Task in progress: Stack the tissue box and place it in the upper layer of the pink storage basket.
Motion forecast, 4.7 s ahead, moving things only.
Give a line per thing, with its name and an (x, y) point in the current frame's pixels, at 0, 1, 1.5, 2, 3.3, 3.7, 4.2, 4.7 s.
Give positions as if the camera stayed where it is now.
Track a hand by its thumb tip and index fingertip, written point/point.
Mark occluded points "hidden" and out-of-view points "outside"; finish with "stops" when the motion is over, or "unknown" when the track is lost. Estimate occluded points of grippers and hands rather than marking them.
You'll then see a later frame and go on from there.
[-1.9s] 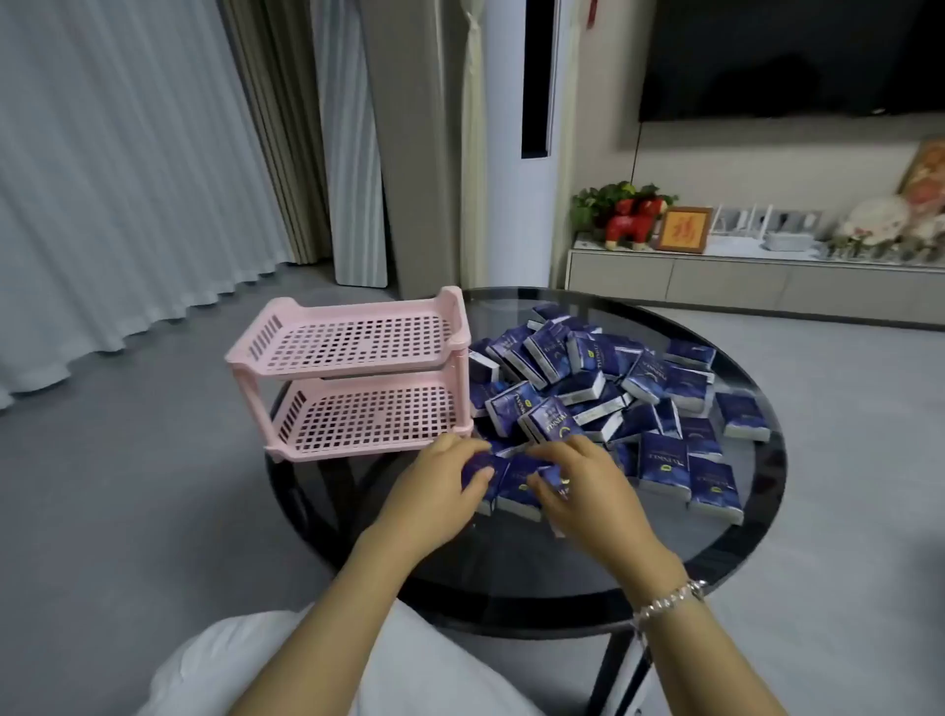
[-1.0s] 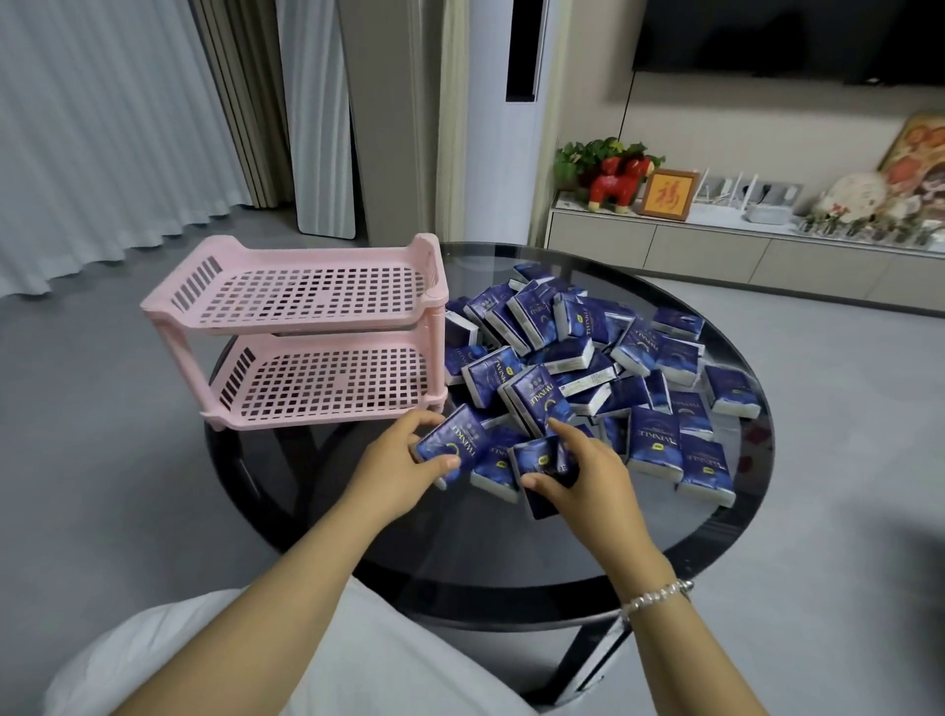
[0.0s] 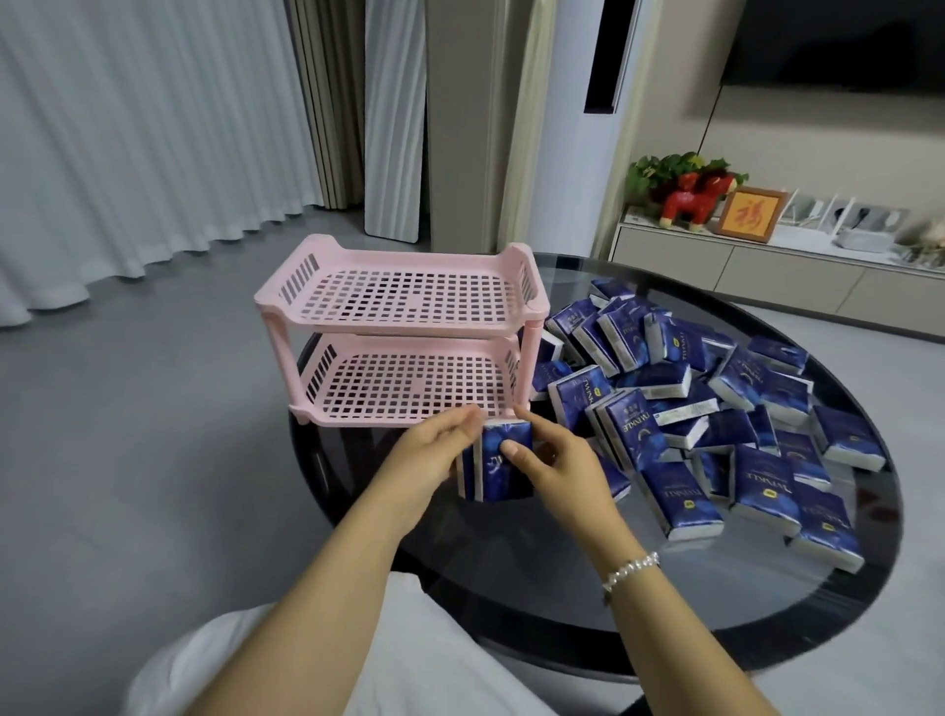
blue tissue pack: (467, 464) (463, 465) (460, 462) (470, 454) (507, 225) (491, 220) stops
blue tissue pack: (505, 461) (500, 465) (495, 462) (482, 458) (511, 236) (492, 231) stops
blue tissue pack: hidden (563, 496) (558, 456) (515, 460) (512, 292) (492, 270) stops
left hand: (487, 415)/(487, 407) (490, 444)/(477, 409) (483, 445)/(482, 415) (510, 463)/(500, 413) (507, 291)/(516, 227) (482, 274)/(484, 220) (490, 267)/(494, 210) (492, 250)/(482, 202)
right hand: (503, 440)/(512, 398) (554, 498)/(559, 439) (566, 438)/(559, 436) (521, 452)/(506, 433) (527, 273)/(521, 220) (498, 259)/(511, 211) (506, 255)/(503, 209) (509, 251)/(509, 203)

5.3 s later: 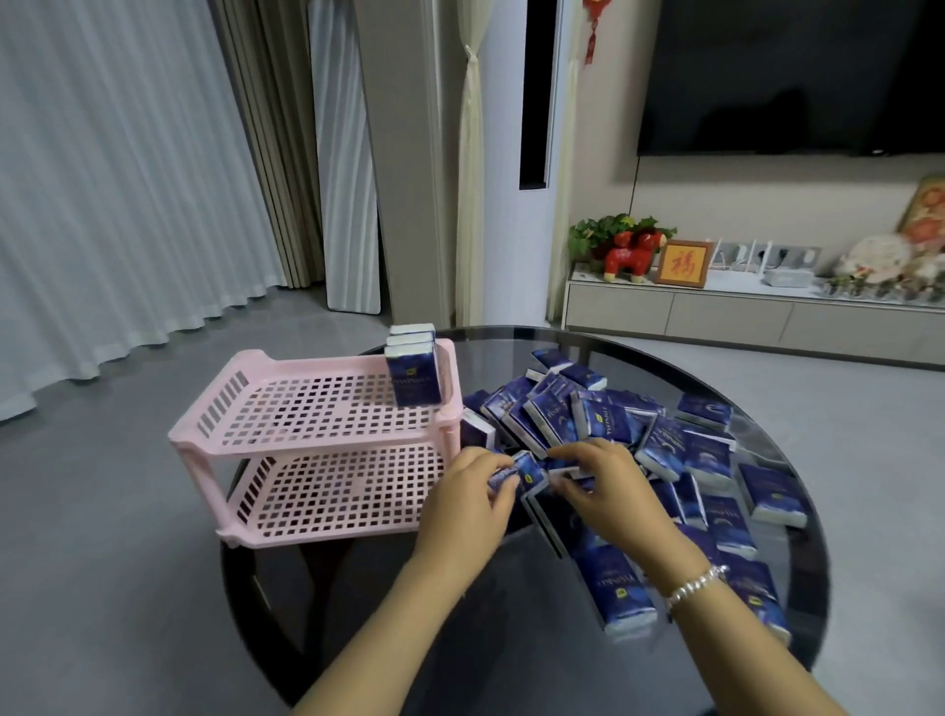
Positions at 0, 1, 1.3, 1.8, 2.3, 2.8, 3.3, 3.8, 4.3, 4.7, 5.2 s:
blue tissue pack: (517, 475) (484, 506) (482, 537) (460, 537) (478, 537) (474, 544) (475, 546) (460, 540) (471, 534) (482, 531) (496, 527)
blue tissue pack: (569, 480) (559, 519) (550, 524) (534, 536) (518, 520) (510, 542) (514, 545) (493, 543) (504, 547) (486, 557) (488, 532)
blue tissue pack: (614, 588) (614, 588) (614, 588) (614, 588) (614, 588) (606, 587) (597, 586) (562, 607) (555, 533) (537, 565) (513, 576)
left hand: (513, 472)/(517, 455) (466, 489)/(455, 466) (474, 493)/(475, 489) (443, 531)/(440, 511) (477, 551)/(486, 516) (499, 539)/(504, 524) (501, 543)/(502, 532) (484, 536)/(476, 516) (489, 533)/(489, 517) (489, 523)/(485, 507) (512, 556)/(517, 535)
right hand: (548, 473)/(544, 447) (556, 501)/(557, 482) (549, 503)/(541, 484) (541, 510)/(525, 487) (519, 521)/(540, 522) (544, 539)/(547, 552) (587, 599)/(610, 571) (559, 614)/(569, 578) (559, 541)/(561, 490) (548, 538)/(530, 487) (522, 535)/(517, 502)

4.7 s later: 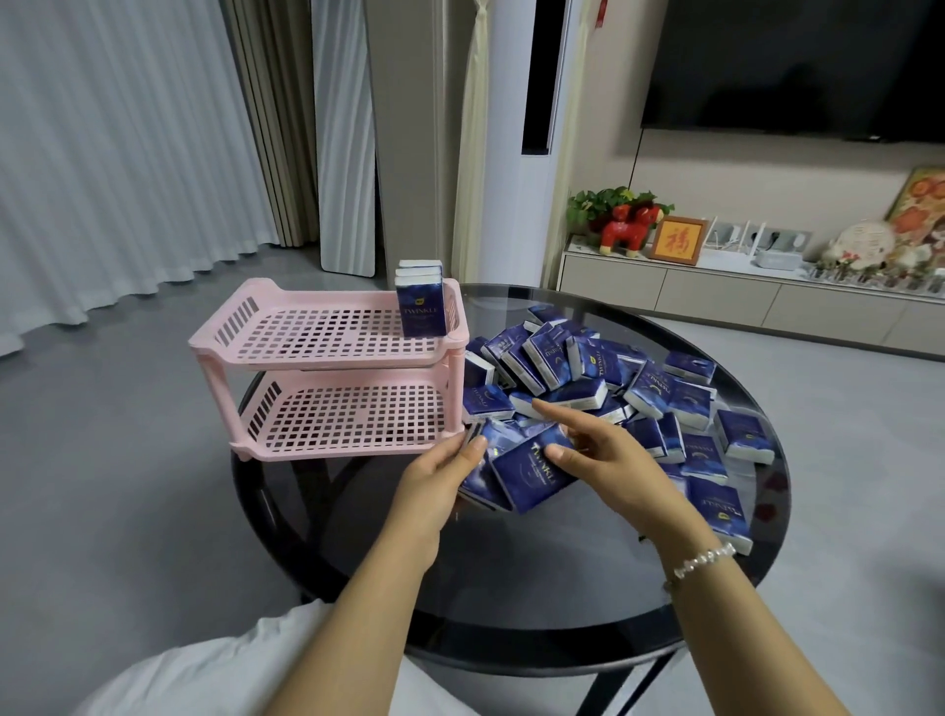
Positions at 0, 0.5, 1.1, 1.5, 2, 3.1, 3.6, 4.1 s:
blue tissue pack: (480, 455) (493, 453) (508, 450) (519, 446) (514, 480) (472, 458) (464, 447) hidden
blue tissue pack: (484, 469) (487, 449) (515, 468) (525, 452) (519, 485) (480, 462) (473, 451) hidden
blue tissue pack: (533, 468) (510, 480) (520, 510) (534, 494) (552, 493) (499, 468) (483, 455) hidden
blue tissue pack: (674, 493) (674, 493) (674, 493) (674, 493) (656, 498) (542, 455) (516, 447) (457, 365)
left hand: (490, 434)/(485, 426) (510, 464)/(514, 451) (520, 518)/(478, 432) (537, 491)/(513, 447) (560, 492)/(531, 453) (523, 454)/(493, 431) (525, 450)/(495, 424) (452, 380)/(439, 345)
right hand: (544, 447)/(529, 403) (520, 443)/(517, 417) (538, 518)/(530, 437) (563, 486)/(567, 433) (633, 510)/(664, 453) (550, 450)/(557, 456) (525, 443)/(542, 453) (466, 354)/(457, 320)

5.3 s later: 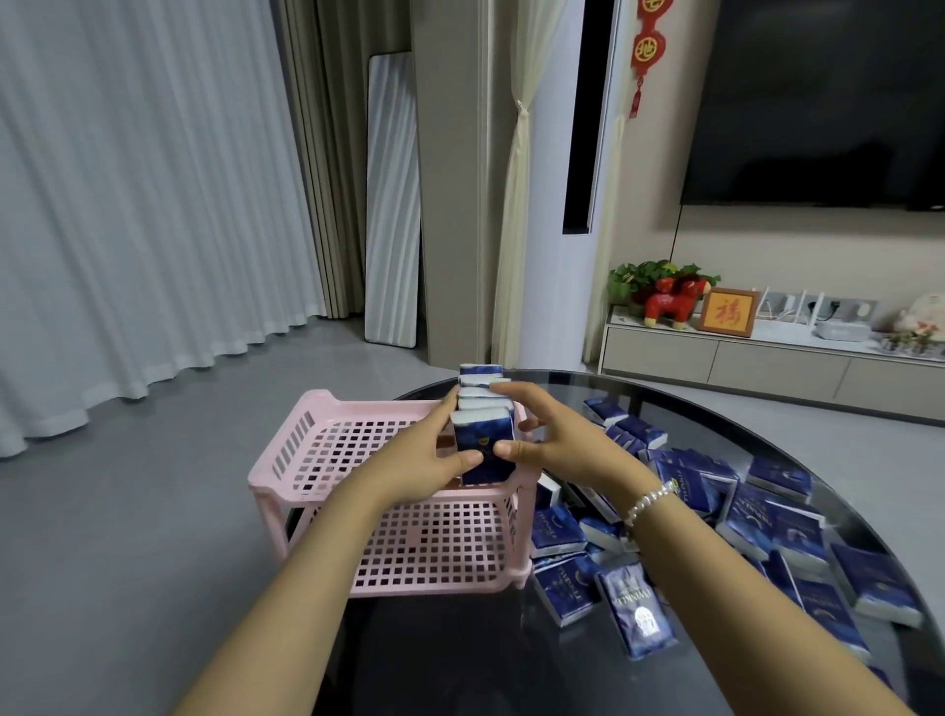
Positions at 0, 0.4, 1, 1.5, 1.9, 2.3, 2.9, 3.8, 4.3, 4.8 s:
blue tissue pack: (565, 590) (565, 590) (565, 590) (565, 590) (565, 590) (565, 590) (575, 603) (592, 630) (605, 668) hidden
blue tissue pack: (636, 608) (636, 608) (636, 608) (636, 608) (636, 608) (636, 608) (628, 610) (678, 664) (640, 653) (669, 659)
left hand: (479, 451)/(465, 377) (485, 468)/(476, 381) (481, 366)/(479, 352) (476, 395)/(466, 360) (469, 404)/(471, 380) (560, 509)/(566, 482) (581, 589)/(559, 569) (583, 622)/(592, 599) (627, 642)/(631, 625) (662, 671)/(657, 624)
right hand: (492, 443)/(489, 385) (488, 429)/(481, 399) (491, 432)/(482, 397) (488, 435)/(481, 393) (503, 435)/(495, 391) (607, 502)/(585, 480) (618, 620)/(641, 560) (685, 658)/(661, 612) (659, 638)/(653, 589) (699, 622)/(680, 601)

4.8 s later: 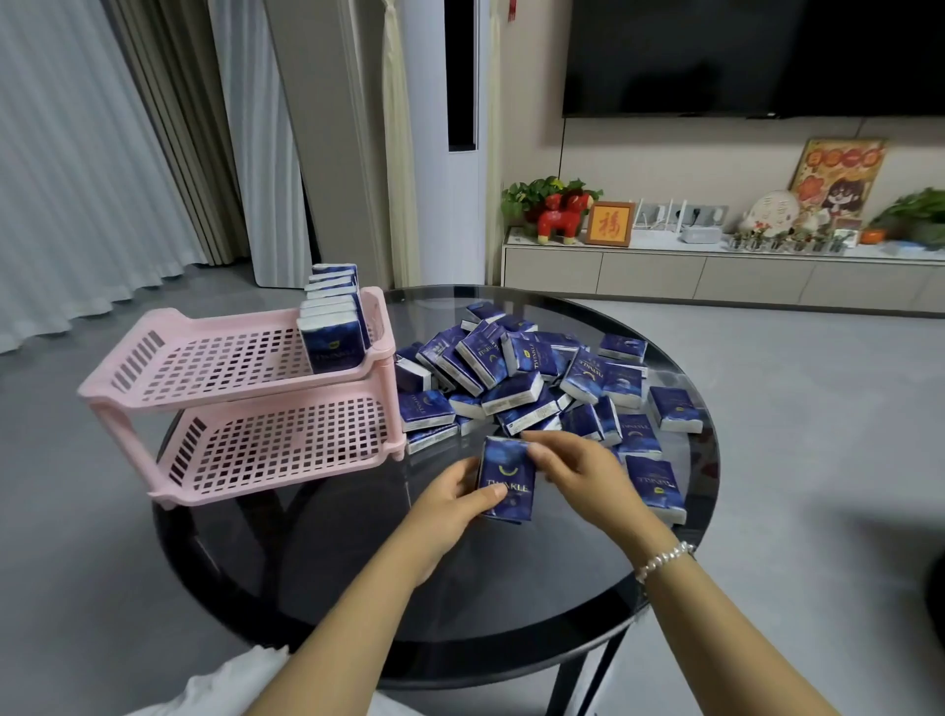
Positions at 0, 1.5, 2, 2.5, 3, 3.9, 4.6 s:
blue tissue pack: hidden (459, 459) (464, 460) (487, 468) (467, 473) (455, 512) (435, 466)
blue tissue pack: (506, 478) (471, 459) (470, 465) (493, 472) (476, 475) (463, 508) (441, 481)
blue tissue pack: hidden (509, 448) (500, 460) (526, 470) (509, 476) (471, 494) (445, 498)
blue tissue pack: (656, 487) (656, 487) (656, 487) (650, 477) (586, 489) (502, 486) (453, 540)
left hand: (503, 489)/(502, 458) (491, 477)/(486, 446) (503, 463)/(485, 454) (527, 471)/(506, 461) (507, 476)/(481, 460) (479, 479)/(480, 481) (452, 563)/(416, 450)
right hand: (529, 446)/(518, 436) (517, 453)/(504, 443) (523, 463)/(507, 456) (634, 477)/(668, 456) (573, 506)/(600, 461) (496, 452)/(489, 437) (474, 548)/(449, 447)

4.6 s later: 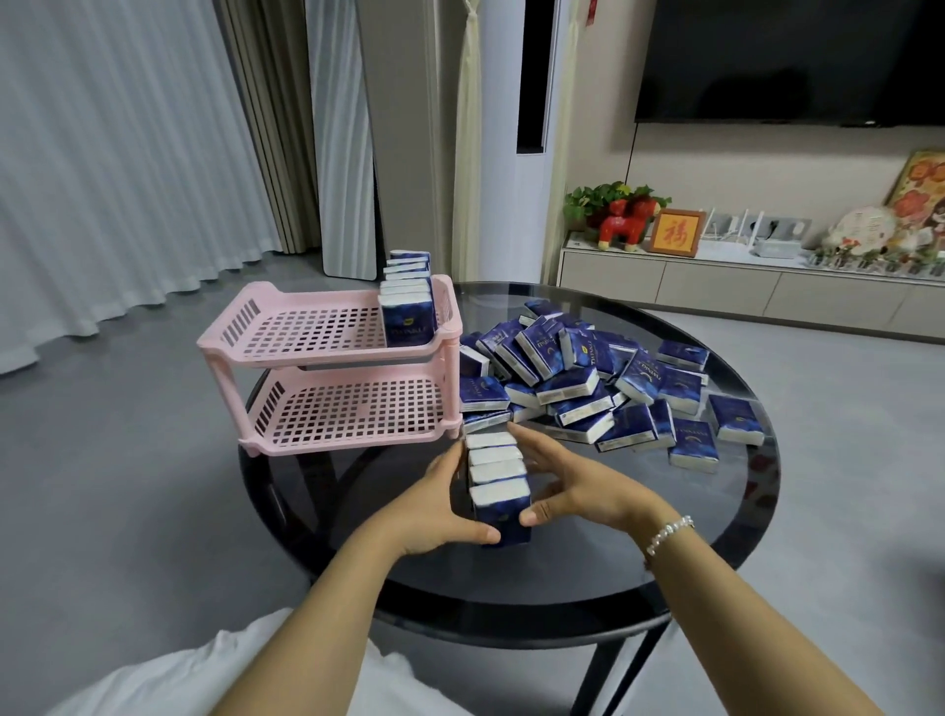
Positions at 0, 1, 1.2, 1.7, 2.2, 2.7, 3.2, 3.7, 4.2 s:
blue tissue pack: (490, 441) (416, 324) (365, 274) (341, 236) (361, 256) stops
blue tissue pack: (495, 456) (418, 332) (366, 280) (341, 243) (362, 264) stops
blue tissue pack: (498, 472) (419, 342) (366, 289) (341, 250) (363, 274) stops
blue tissue pack: (502, 512) (421, 392) (365, 333) (339, 282) (361, 302) stops
left hand: (500, 532)/(473, 426) (432, 387)/(414, 315) (367, 330)/(363, 268) (338, 288)/(335, 234) (365, 302)/(345, 247) (362, 304)/(351, 251) (376, 294)/(383, 275) (459, 411)/(464, 411) (453, 413)/(451, 416)
right hand: (522, 521)/(504, 426) (435, 378)/(428, 322) (386, 327)/(380, 275) (348, 278)/(354, 229) (359, 282)/(364, 245) (361, 276)/(362, 258) (435, 280)/(423, 270) (494, 384)/(484, 371) (474, 391)/(471, 380)

